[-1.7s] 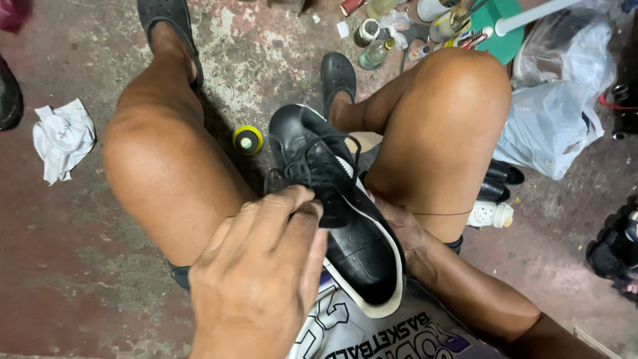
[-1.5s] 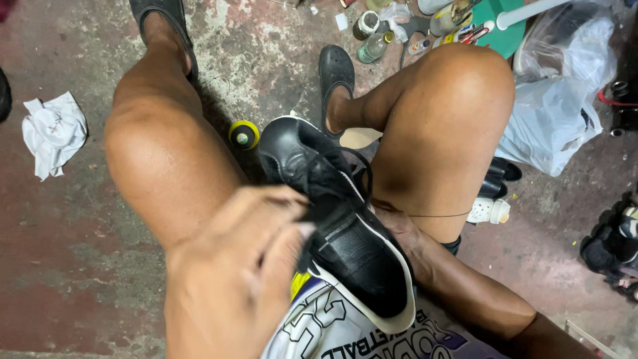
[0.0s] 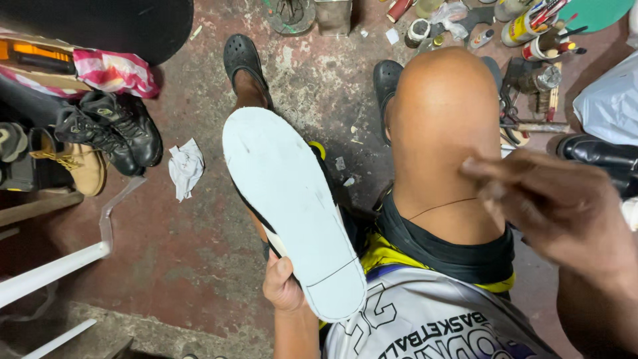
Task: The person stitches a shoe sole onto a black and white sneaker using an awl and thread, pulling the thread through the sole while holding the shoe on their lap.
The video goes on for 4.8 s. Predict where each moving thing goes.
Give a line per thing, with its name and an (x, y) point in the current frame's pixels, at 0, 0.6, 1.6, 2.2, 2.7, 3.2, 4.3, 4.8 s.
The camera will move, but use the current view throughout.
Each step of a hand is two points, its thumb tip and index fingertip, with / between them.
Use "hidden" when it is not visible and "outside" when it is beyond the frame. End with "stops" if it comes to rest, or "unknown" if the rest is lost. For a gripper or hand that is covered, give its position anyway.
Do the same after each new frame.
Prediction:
black and white sneaker: (294, 211) (315, 197) (341, 234) (345, 235) (341, 234) (344, 225) (344, 237) (339, 234)
wooden-handled stitching awl: (508, 184) (381, 272) (409, 248) (408, 248) (407, 248) hidden hidden (420, 249)
black stitching thread: (434, 207) (434, 207) (434, 207) (434, 207) (434, 207) (383, 193) (391, 194) (390, 198)
left hand: (285, 262)/(301, 211) (308, 259)/(315, 215) (342, 292)/(340, 275) (350, 291)/(350, 280) (352, 305)/(342, 300) (315, 289)/(332, 290) (346, 300)/(341, 308) (347, 302)/(353, 297)
right hand: (491, 192)/(475, 169) (389, 275)/(353, 262) (418, 248)/(390, 250) (409, 262)/(394, 258) (391, 253)/(390, 253) (399, 252)/(393, 254) (409, 274)/(396, 259) (409, 260)/(443, 239)

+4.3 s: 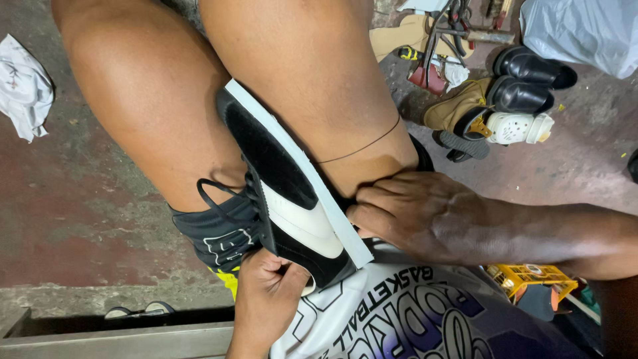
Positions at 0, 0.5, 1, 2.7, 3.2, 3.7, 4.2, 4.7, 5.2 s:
black and white sneaker: (291, 189) (286, 187) (269, 184) (281, 178) (280, 197) (290, 187) (282, 200) stops
wooden-handled stitching awl: hidden (387, 205) (397, 213) hidden (415, 210) (376, 216) (391, 248) (375, 220) (386, 216)
black stitching thread: (362, 149) (358, 151) (354, 147) (370, 170) (398, 180) (386, 197) (370, 205) (384, 194) (380, 200)
left hand: (301, 263)/(297, 273) (304, 266)/(309, 260) (364, 249)/(349, 233) (387, 263)/(342, 165) (266, 264)/(239, 243) (212, 281)/(212, 319) (292, 263)/(277, 274) (286, 266)/(283, 256) (294, 270)/(289, 273)
right hand: (377, 239)/(361, 221) (376, 219)/(413, 192) (387, 232)/(429, 206) (581, 81)/(552, 61) (405, 218)/(381, 191) (341, 261)/(335, 193) (375, 264)/(361, 172) (371, 228)/(380, 222) (377, 228)/(385, 224)

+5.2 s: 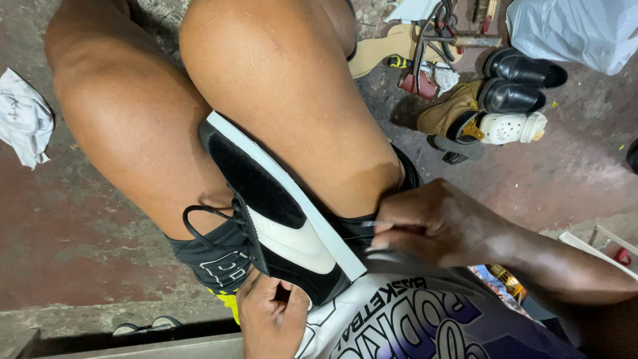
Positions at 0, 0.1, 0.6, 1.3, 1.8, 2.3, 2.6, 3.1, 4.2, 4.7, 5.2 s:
black and white sneaker: (279, 212) (278, 212) (280, 221) (273, 202) (277, 205) (278, 207) (279, 214) (285, 213) (300, 209) (291, 213) (282, 221)
wooden-handled stitching awl: (384, 225) (415, 207) (348, 263) (413, 173) (345, 260) (365, 242) (357, 243) hidden (381, 214) (380, 215) hidden
black stitching thread: (374, 214) (371, 208) (367, 180) (383, 171) (384, 173) (384, 173) (384, 173) (384, 173) hidden (331, 208) (354, 192)
left hand: (296, 283)/(290, 286) (297, 281)/(289, 286) (306, 286)/(303, 290) (302, 275)/(292, 246) (284, 285)/(284, 240) (311, 292)/(303, 261) (293, 287)/(297, 267) (306, 271)/(301, 255) (280, 305)/(260, 274) (267, 307)/(279, 306) (278, 323)/(271, 313)
right hand: (375, 238)/(383, 233) (374, 235)/(387, 234) (323, 268)/(343, 264) (409, 188)/(389, 180) (359, 258)/(324, 251) (369, 242)/(336, 234) (382, 251)/(344, 238) (363, 245)/(346, 241) (362, 230)/(360, 227) (356, 230)/(350, 230) (353, 234)/(350, 235)

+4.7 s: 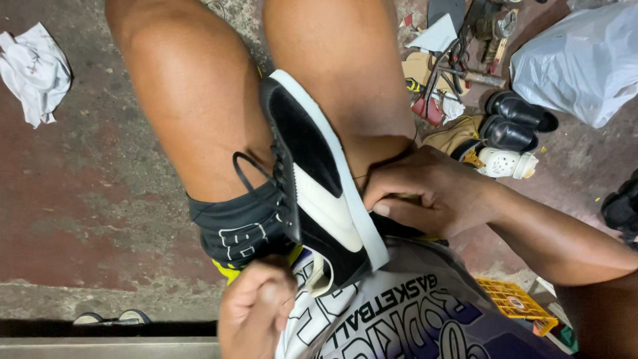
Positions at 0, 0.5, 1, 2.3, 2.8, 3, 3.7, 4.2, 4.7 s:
black and white sneaker: (321, 184) (314, 189) (303, 190) (305, 194) (304, 195) (305, 195) (299, 202) (305, 177) (300, 179)
wooden-handled stitching awl: (404, 198) hidden hidden hidden hidden hidden (413, 199) (404, 228) (442, 213)
black stitching thread: (374, 172) (398, 159) (398, 158) (395, 161) (393, 162) (393, 162) (390, 168) (427, 146) (450, 163)
left hand: (278, 281)/(289, 283) (287, 298)/(281, 288) (301, 260)/(308, 267) (310, 255)/(318, 250) (316, 261)/(322, 253) (319, 261)/(325, 253) (266, 275)/(256, 262) (357, 223)/(355, 216) (359, 249)/(358, 190)
right hand: (378, 211)/(372, 211) (378, 211)/(374, 213) (376, 221)/(371, 214) (380, 232)/(377, 221) (387, 230)/(367, 214) (381, 236)/(375, 214) (403, 215)/(443, 191) (391, 233)/(396, 207) (412, 241)/(415, 240)

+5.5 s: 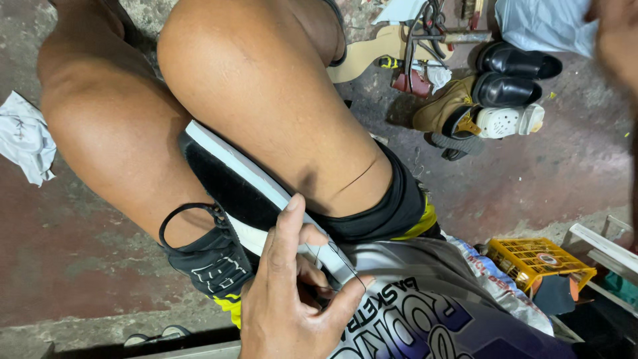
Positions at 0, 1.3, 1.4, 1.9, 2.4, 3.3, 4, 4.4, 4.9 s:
black and white sneaker: (259, 204) (277, 212) (274, 210) (275, 216) (272, 220) (273, 221) (263, 222) (269, 213) (268, 216)
wooden-handled stitching awl: hidden (356, 225) (358, 224) (385, 252) (391, 195) (336, 237) (418, 196) (327, 273) (335, 261)
black stitching thread: (354, 182) (357, 202) (353, 202) (349, 211) (361, 161) (349, 171) stops
left hand: (365, 289)/(289, 200) (180, 319)/(173, 331) (206, 308)/(176, 305) (292, 279)/(277, 287) (278, 287)/(278, 275) (315, 291)/(296, 273) (253, 299)/(262, 251) (266, 298)/(275, 255) (277, 297)/(282, 261)
right hand: (546, 44)/outside (329, 273)/(316, 201) (330, 274)/(316, 191) (361, 276)/(336, 193) (358, 213)/(373, 220) (303, 247)/(325, 243) (393, 195)/(373, 180) (324, 272)/(290, 266) (342, 261)/(305, 254)

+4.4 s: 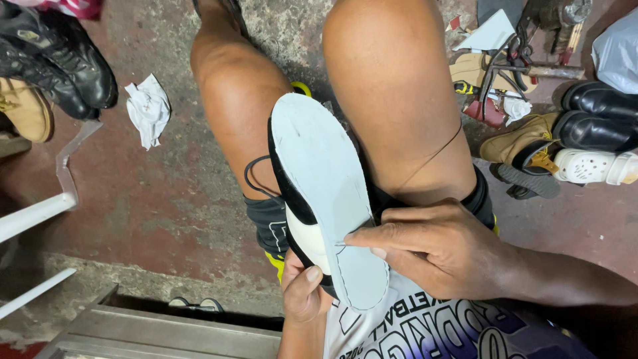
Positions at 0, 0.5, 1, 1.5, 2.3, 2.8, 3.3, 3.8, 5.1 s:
black and white sneaker: (327, 199) (326, 201) (328, 196) (333, 198) (339, 199) (355, 202) (339, 199) (339, 208) (331, 209)
wooden-handled stitching awl: (384, 247) (389, 243) (403, 220) (409, 215) (421, 207) (434, 199) hidden hidden (445, 200)
black stitching thread: (431, 160) (431, 160) (431, 160) (431, 160) (392, 175) (407, 165) (422, 156) (425, 156) (402, 206)
left hand: (314, 272)/(327, 237) (324, 273)/(332, 244) (335, 256)/(341, 245) (346, 251)/(347, 240) (264, 277)/(271, 270) (326, 268)/(319, 261) (322, 261)/(336, 271) (337, 253)/(344, 261) (284, 268)/(276, 262)
right hand: (380, 247)/(351, 235) (395, 245)/(363, 231) (424, 226)/(386, 216) (416, 235)/(379, 218) (395, 219)/(393, 217) (410, 212)/(408, 210) (401, 218)/(390, 216) (391, 232)/(383, 226) (427, 211)/(483, 199)

